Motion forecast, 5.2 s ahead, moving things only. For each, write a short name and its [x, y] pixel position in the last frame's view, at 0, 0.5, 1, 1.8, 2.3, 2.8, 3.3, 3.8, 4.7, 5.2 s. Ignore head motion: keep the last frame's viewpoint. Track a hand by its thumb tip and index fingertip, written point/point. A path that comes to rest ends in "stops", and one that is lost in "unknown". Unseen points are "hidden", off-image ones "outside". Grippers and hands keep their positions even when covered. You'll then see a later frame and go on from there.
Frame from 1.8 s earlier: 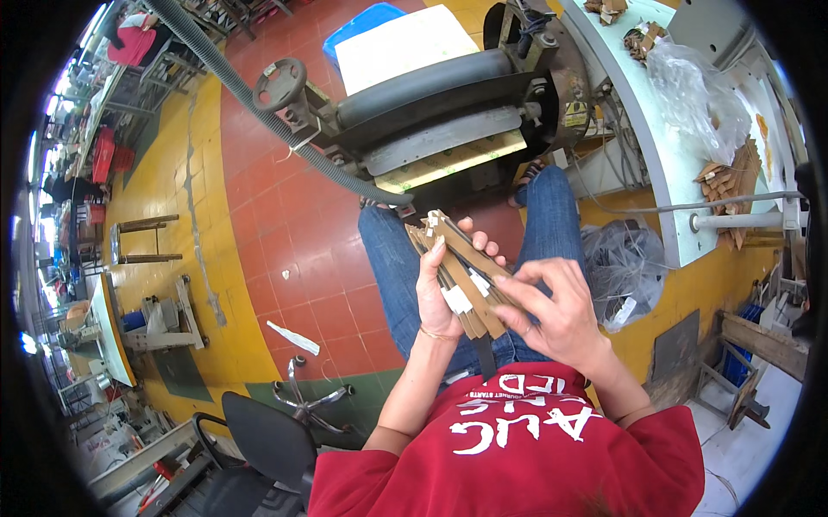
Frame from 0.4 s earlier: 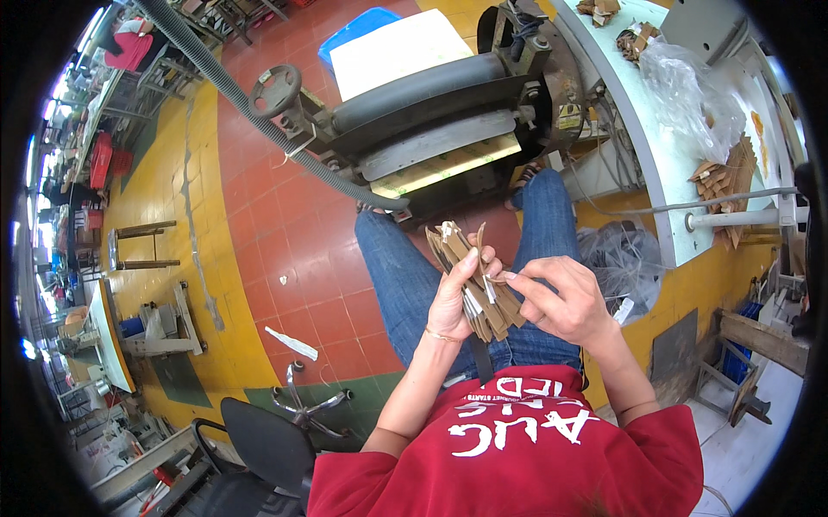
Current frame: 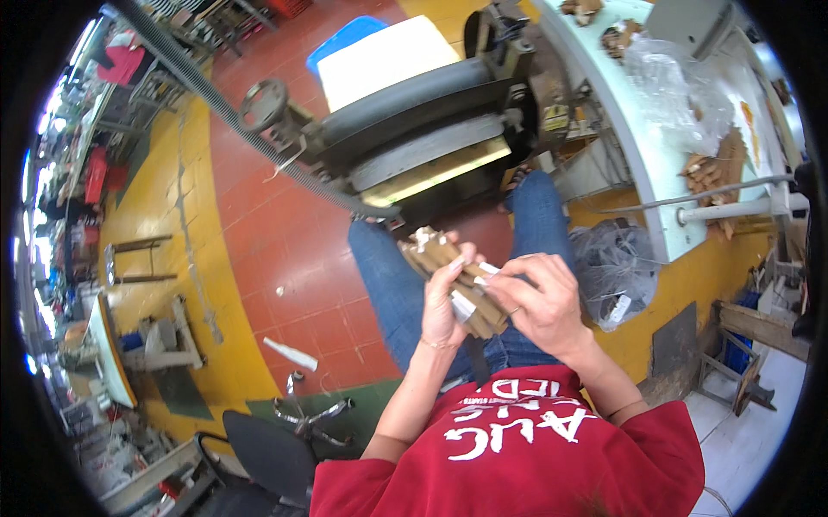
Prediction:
bundle of brown leather strips: [455, 282] [448, 279] [451, 274] [460, 276] [457, 273] [473, 283] [467, 281] [449, 284] [461, 276] [458, 278]
left hand: [456, 263]/[451, 240] [422, 253]/[430, 237] [436, 250]/[449, 227] [455, 255]/[459, 228] [434, 254]/[452, 224] [452, 257]/[464, 239] [460, 264]/[462, 242] [428, 259]/[439, 242] [450, 256]/[474, 230] [453, 258]/[467, 228]
right hand: [490, 297]/[487, 284] [700, 119]/[708, 100] [500, 297]/[498, 257] [501, 286]/[496, 268] [503, 308]/[502, 292] [538, 266]/[536, 259] [510, 277]/[518, 267] [708, 114]/[717, 112] [504, 279]/[496, 254] [501, 294]/[495, 272]

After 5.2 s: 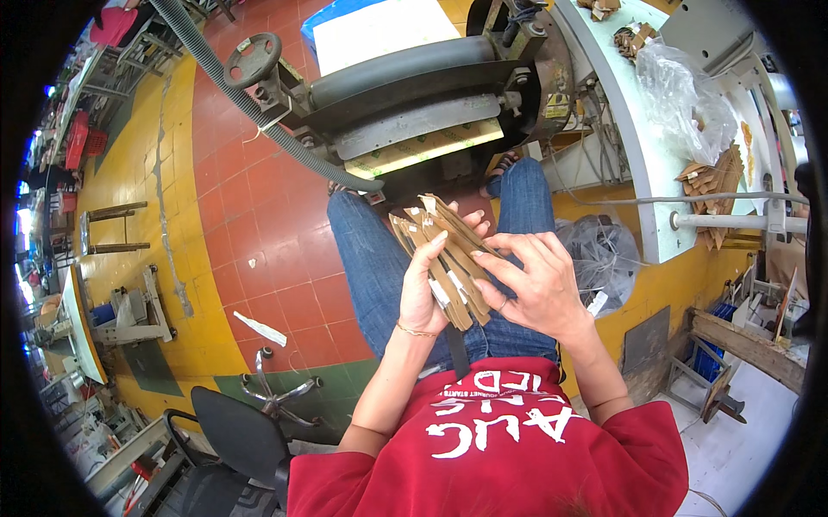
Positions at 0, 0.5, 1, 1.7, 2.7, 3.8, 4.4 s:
bundle of brown leather strips: [445, 258] [452, 258] [451, 247] [458, 253] [422, 246] [444, 245] [447, 247]
left hand: [442, 237]/[457, 207] [454, 240]/[464, 213] [441, 236]/[453, 193] [458, 240]/[466, 201] [409, 225]/[403, 192] [413, 231]/[432, 182] [428, 261]/[443, 188]
right hand: [489, 279]/[486, 256] [495, 261]/[492, 241] [490, 298]/[491, 275] [511, 275]/[512, 240] [725, 129]/[727, 134] [484, 331]/[488, 296] [528, 287]/[527, 274]

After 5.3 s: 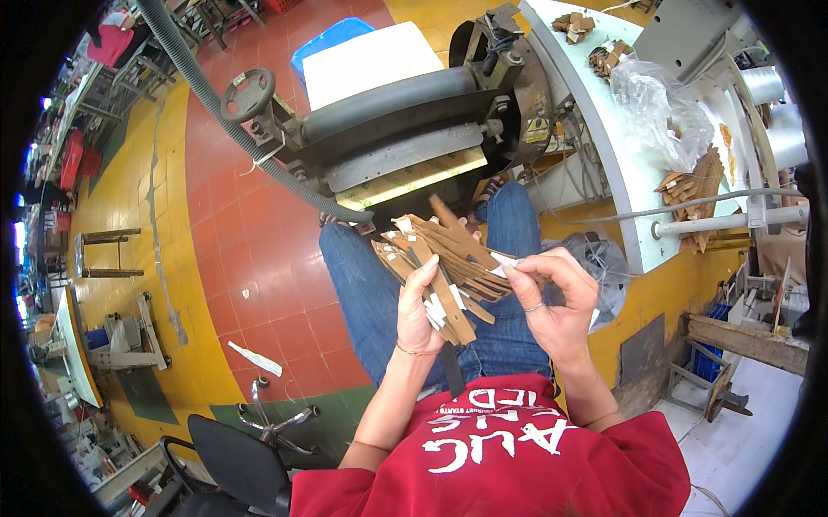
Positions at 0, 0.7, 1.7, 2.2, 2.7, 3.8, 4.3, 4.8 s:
left hand: [434, 262]/[436, 222] [414, 266]/[444, 245] [420, 259]/[427, 225] [416, 254]/[440, 226] [440, 270]/[441, 222] [446, 258]/[445, 222] [424, 245]/[424, 219] [433, 247]/[435, 220]
right hand: [512, 272]/[520, 267] [502, 282]/[509, 274] [445, 310]/[463, 289] [490, 273]/[491, 270] [493, 281]/[501, 273] [485, 289]/[489, 281] [561, 264]/[553, 259] [482, 291]/[490, 280]

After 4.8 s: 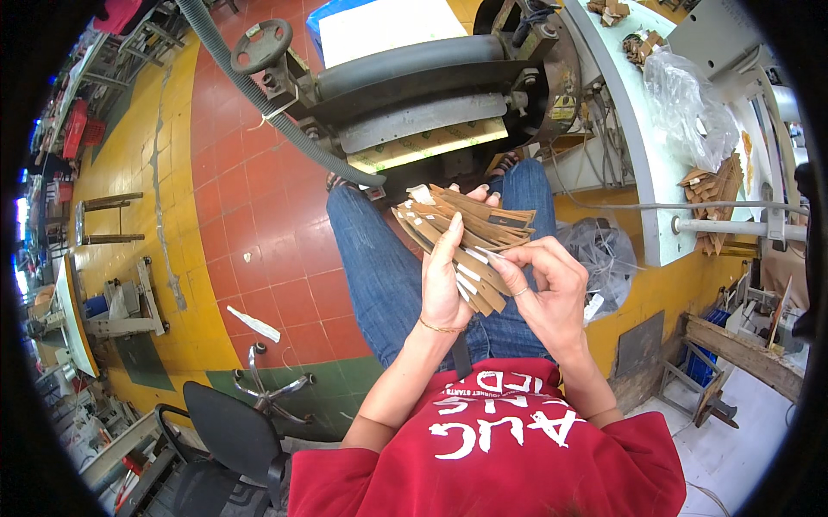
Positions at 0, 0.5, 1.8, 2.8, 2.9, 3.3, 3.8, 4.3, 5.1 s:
bundle of brown leather strips: [466, 240] [434, 241] [467, 252] [477, 247] [476, 246] [470, 242] stops
left hand: [453, 216]/[455, 187] [412, 220]/[417, 188] [439, 225]/[477, 189] [437, 230]/[472, 195] [451, 226]/[471, 194] [451, 233]/[468, 200] [429, 225]/[451, 192] [457, 241]/[466, 200] [443, 233]/[457, 196]
right hand: [501, 267]/[510, 256] [719, 169]/[718, 168] [503, 297]/[497, 270] [508, 298]/[520, 281] [501, 297]/[519, 278] [502, 294]/[518, 272] [569, 251]/[562, 246] [583, 252]/[556, 280] [489, 296]/[501, 269]

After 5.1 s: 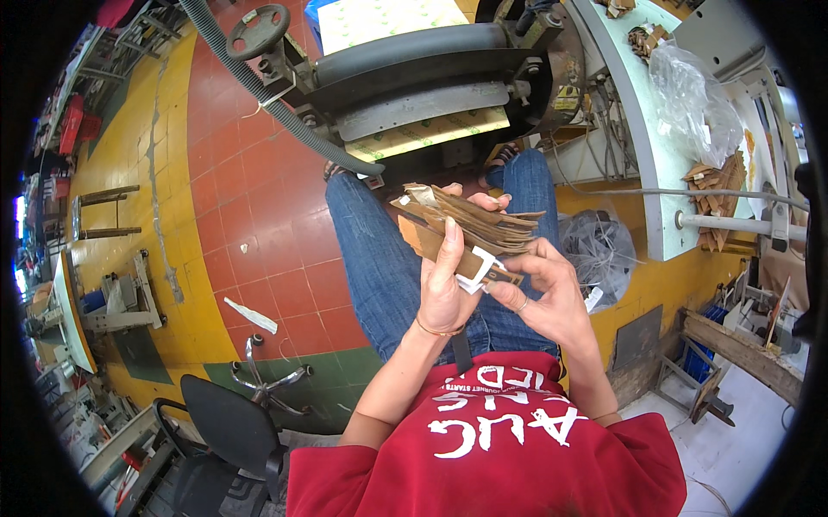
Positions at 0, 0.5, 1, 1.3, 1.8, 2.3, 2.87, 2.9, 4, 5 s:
bundle of brown leather strips: [468, 230] [472, 233] [478, 228] [485, 250] [484, 231] [491, 235] [474, 225] [474, 227] [472, 244] [450, 251]
white backing paper scraps: hidden hidden [473, 280] [459, 293] [477, 295] [484, 286] [569, 319] [570, 322] [496, 304] hidden
left hand: [445, 223]/[459, 185] [410, 230]/[462, 184] [416, 258]/[466, 185] [434, 266]/[482, 195] [445, 270]/[488, 188] [461, 268]/[494, 201] [417, 250]/[458, 184] [417, 251]/[460, 186] [434, 241]/[465, 212] [410, 234]/[437, 212]
right hand: [491, 288]/[504, 260] [498, 300]/[516, 286] [500, 307]/[499, 291] [493, 321]/[474, 312] [498, 322]/[496, 294] [495, 294]/[507, 295] [551, 296]/[551, 311] [557, 298]/[558, 307] [470, 286]/[462, 294] [720, 88]/[718, 102]

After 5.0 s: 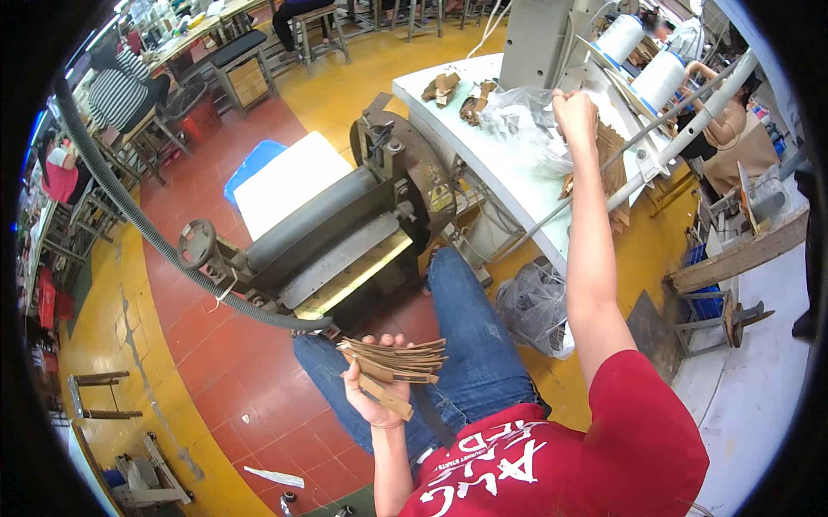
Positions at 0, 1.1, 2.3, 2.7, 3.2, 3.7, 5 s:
bundle of brown leather strips: [391, 364] [424, 372] [419, 386] [438, 411] [442, 408] [454, 410] [444, 405]
left hand: [355, 363]/[369, 340] [419, 376]/[429, 328] [411, 390]/[429, 342] [439, 421]/[463, 382] [441, 407]/[468, 387] [462, 407]/[482, 382] [432, 400]/[461, 377]
right hand: [554, 94]/[561, 105] [445, 388]/[440, 345] [450, 423]/[440, 387] [448, 388]/[434, 360] [454, 384]/[447, 368] [461, 387]/[457, 375] [473, 382]/[456, 358]

